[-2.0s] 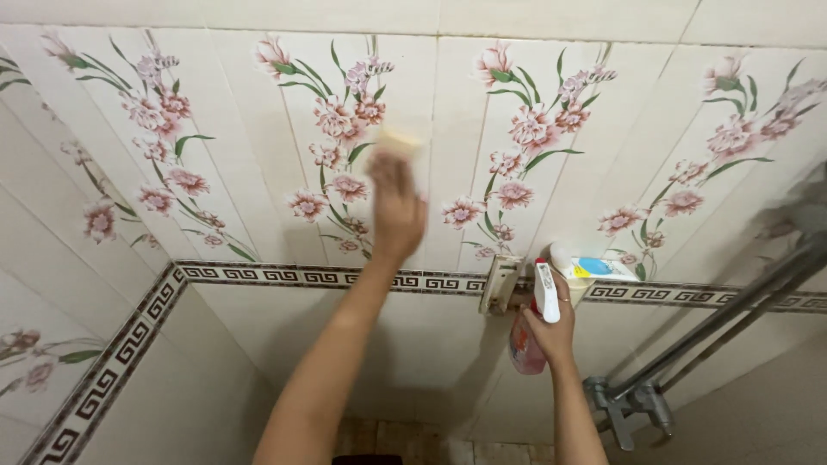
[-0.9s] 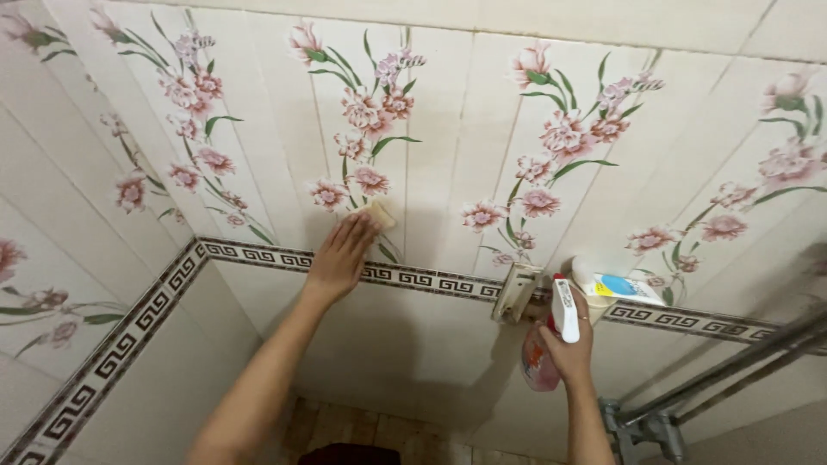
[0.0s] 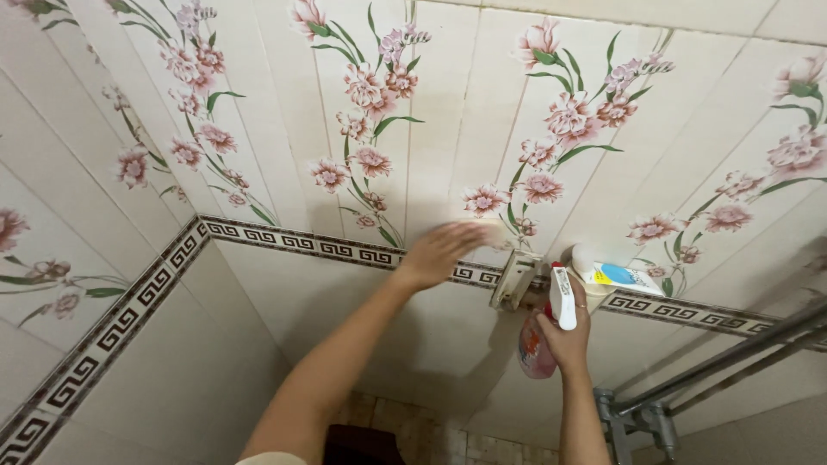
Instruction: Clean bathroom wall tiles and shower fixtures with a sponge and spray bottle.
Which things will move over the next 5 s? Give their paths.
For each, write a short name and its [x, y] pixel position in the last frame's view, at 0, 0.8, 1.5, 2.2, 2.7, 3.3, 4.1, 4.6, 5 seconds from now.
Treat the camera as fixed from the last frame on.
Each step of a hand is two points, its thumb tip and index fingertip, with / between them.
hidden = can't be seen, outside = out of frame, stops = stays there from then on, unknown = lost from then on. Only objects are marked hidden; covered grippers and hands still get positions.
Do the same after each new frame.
pale yellow sponge: [491, 232] [482, 244] [489, 266] [472, 289] [439, 132] [620, 194] [711, 245] outside [748, 209]
pink spray bottle with white trigger head: [543, 329] [540, 332] [540, 334] [545, 338] [539, 327] [547, 352] [655, 395] [679, 404] [677, 366]
left hand: [448, 250]/[483, 234] [468, 278]/[487, 250] [479, 287]/[496, 272] [452, 303]/[479, 298] [431, 163]/[450, 142] [581, 215]/[627, 203] [684, 258]/[712, 254] [812, 151]/outside [712, 232]/[738, 223]
right hand: [537, 314]/[563, 274] [534, 315]/[563, 275] [533, 319]/[560, 275] [536, 325]/[554, 295] [531, 315]/[561, 277] [543, 349]/[553, 322] [664, 373]/[672, 365] [686, 387]/[701, 378] [679, 347]/[705, 329]

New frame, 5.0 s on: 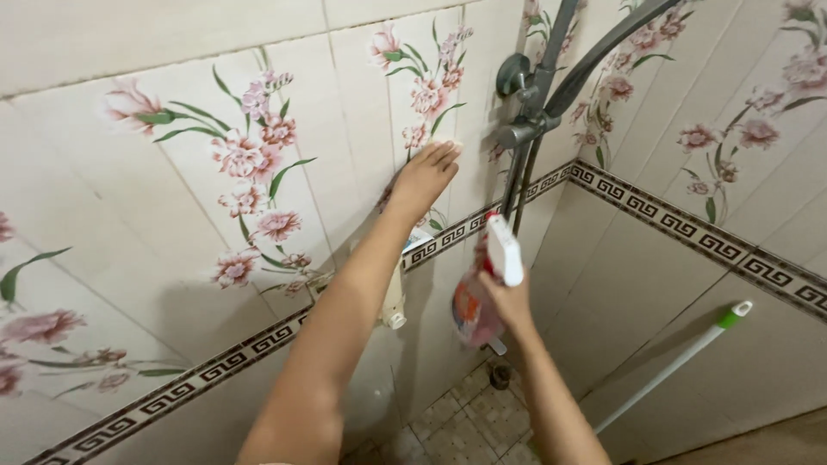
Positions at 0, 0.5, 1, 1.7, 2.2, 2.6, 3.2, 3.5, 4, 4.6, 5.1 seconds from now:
pale yellow sponge: [450, 149] [432, 159] hidden hidden [440, 159] [445, 132] [464, 47] [464, 37] [437, 14] [64, 141] [455, 87]
pink spray bottle with white trigger head: [483, 289] [469, 197] [443, 174] [440, 163] [415, 161] [341, 265] [311, 317] [311, 326] [312, 329] [251, 379] [229, 429]
left hand: [442, 176]/[452, 161] [460, 202]/[436, 176] [459, 197]/[443, 157] [453, 187]/[440, 158] [437, 189]/[417, 166] [355, 266]/[348, 238] [310, 304]/[294, 282] [324, 316]/[304, 295] [330, 325]/[308, 299] [270, 364]/[245, 347] [250, 401]/[216, 386]
right hand: [476, 276]/[481, 251] [472, 139]/[472, 151] [457, 116]/[463, 119] [489, 172]/[469, 170] [439, 161]/[428, 161] [427, 133]/[451, 131] [439, 78]/[460, 50] [440, 66]/[465, 37] [425, 49]/[437, 12] [137, 172]/[81, 144] [435, 122]/[454, 84]

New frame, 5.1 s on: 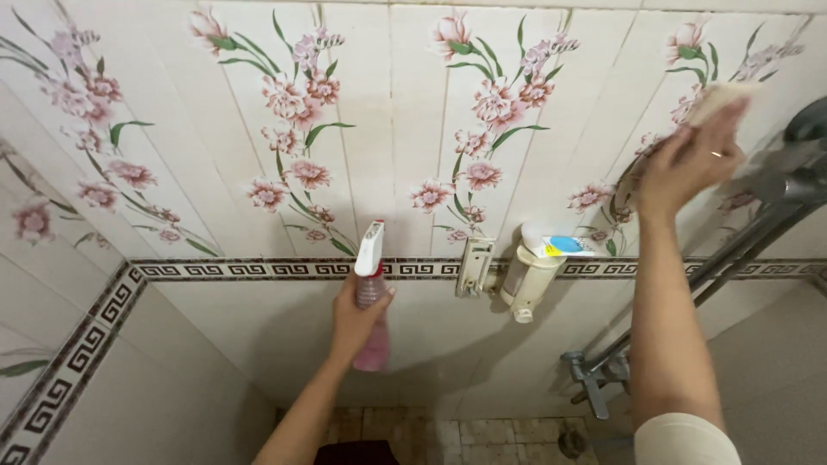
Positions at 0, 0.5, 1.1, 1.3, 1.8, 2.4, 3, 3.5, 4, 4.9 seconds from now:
pale yellow sponge: [724, 102] [406, 139] [605, 129] [527, 136] [413, 176] hidden hidden hidden [523, 69] [287, 109]
pink spray bottle with white trigger head: [371, 302] [386, 292] [383, 289] [377, 290] [347, 293] [356, 259] [353, 256] [334, 261] [348, 282] [306, 314]
left hand: [393, 292]/[375, 268] [398, 264]/[388, 264] [393, 251]/[376, 224] [387, 255]/[373, 228] [364, 256]/[357, 228] [380, 217]/[383, 192] [371, 214]/[371, 189] [354, 218]/[351, 190] [369, 247]/[370, 225] [317, 276]/[313, 256]
right hand: [674, 133]/[725, 99] [425, 184]/[417, 141] [563, 165]/[606, 126] [484, 175]/[524, 138] [421, 211]/[421, 179] outside unknown

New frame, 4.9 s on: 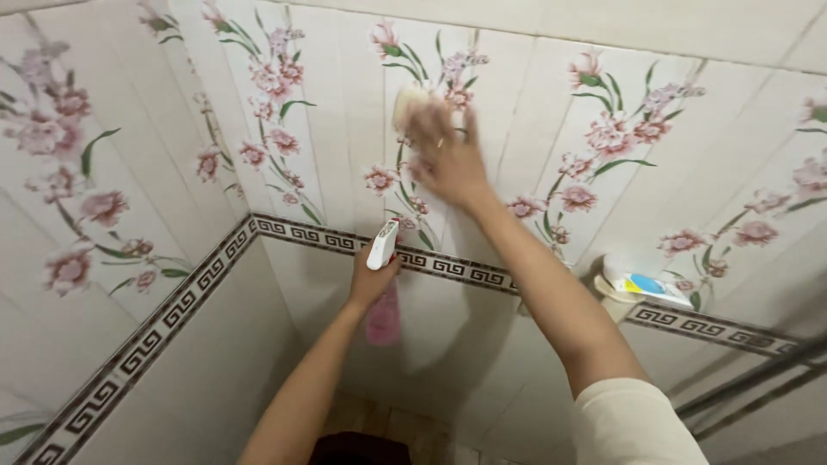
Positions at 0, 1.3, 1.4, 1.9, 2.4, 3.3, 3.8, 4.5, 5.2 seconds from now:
pale yellow sponge: [412, 110] [469, 193] [448, 245] [444, 205] [441, 65] [453, 20] [387, 249] [348, 18] [324, 176]
pink spray bottle with white trigger head: [381, 289] [392, 331] [386, 330] [368, 342] [369, 347] [368, 344] [333, 353] [271, 265] [203, 244]
left hand: [398, 258]/[398, 240] [410, 300]/[412, 282] [404, 302]/[406, 284] [383, 309]/[383, 290] [384, 312]/[385, 294] [377, 310]/[377, 290] [346, 316]/[344, 296] [286, 225]/[280, 211] [220, 203]/[215, 189]
right hand: [413, 165]/[408, 118] [457, 239]/[462, 198] [454, 286]/[443, 251] [450, 232]/[438, 208] [428, 126]/[436, 74] [452, 73]/[447, 35] [397, 280]/[380, 255] [343, 84]/[333, 30] [343, 198]/[316, 183]

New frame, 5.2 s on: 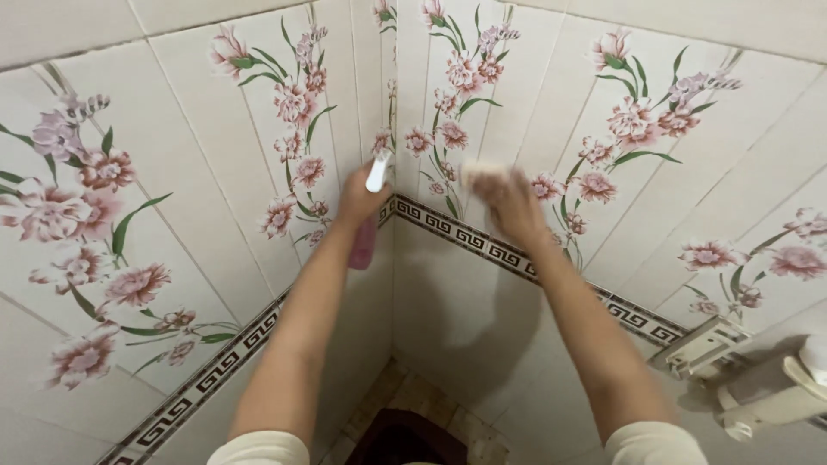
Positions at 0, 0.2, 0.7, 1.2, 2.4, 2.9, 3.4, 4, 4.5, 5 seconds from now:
pale yellow sponge: [482, 176] [530, 34] [460, 182] [453, 146] [407, 89] [405, 39] [399, 188] outside [380, 151] [375, 124]
pink spray bottle with white trigger head: [366, 218] [359, 203] [357, 211] [360, 209] [352, 212] [350, 210] [348, 212] [334, 211] [331, 217] [337, 218]
left hand: [388, 185]/[385, 170] [376, 167]/[374, 155] [374, 174]/[368, 163] [376, 176]/[370, 165] [370, 177]/[366, 165] [367, 177]/[363, 158] [366, 177]/[363, 155] [353, 173]/[348, 163] [350, 179]/[344, 166] [357, 180]/[350, 158]
right hand: [495, 201]/[472, 181] [526, 92]/[518, 49] [466, 218]/[455, 189] [469, 178]/[456, 152] [410, 133]/[401, 99] [391, 102]/[391, 53] [407, 211]/[403, 201] [345, 24]/outside [368, 176]/[378, 156] [377, 131]/[376, 124]

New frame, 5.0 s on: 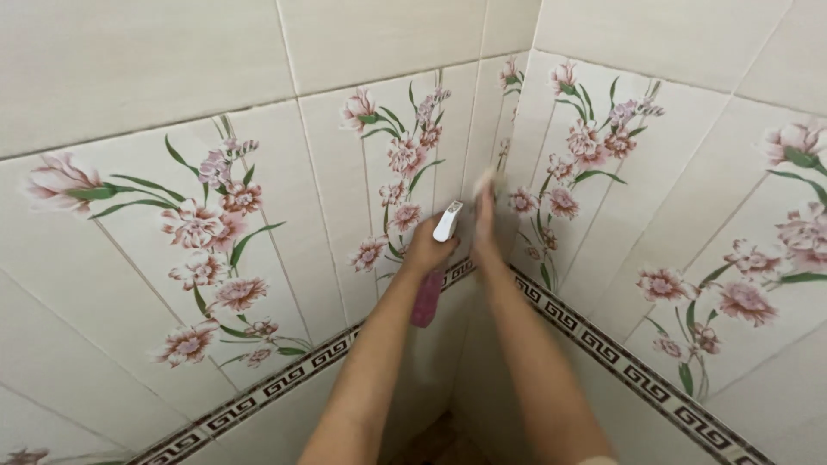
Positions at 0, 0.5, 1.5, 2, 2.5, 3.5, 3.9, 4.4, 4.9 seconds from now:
pale yellow sponge: [487, 181] [489, 152] [488, 223] [445, 285] [442, 310] [481, 264] [491, 258] [561, 339] [600, 378]
pink spray bottle with white trigger head: [430, 271] [428, 277] [407, 309] [386, 335] [349, 369] [357, 379] [380, 378] [433, 377] [442, 404]
left hand: [458, 238]/[455, 215] [449, 245]/[443, 228] [428, 280]/[423, 267] [406, 305]/[402, 291] [366, 337]/[363, 320] [377, 345]/[374, 327] [403, 346]/[403, 327] [458, 348]/[455, 331] [469, 375]/[465, 363]
right hand: [488, 189]/[489, 180] [481, 175]/[487, 155] [475, 227]/[488, 216] [441, 284]/[450, 275] [436, 307]/[438, 314] [476, 262]/[484, 255] [484, 271]/[494, 255] [567, 372]/[552, 341] [617, 412]/[593, 378]

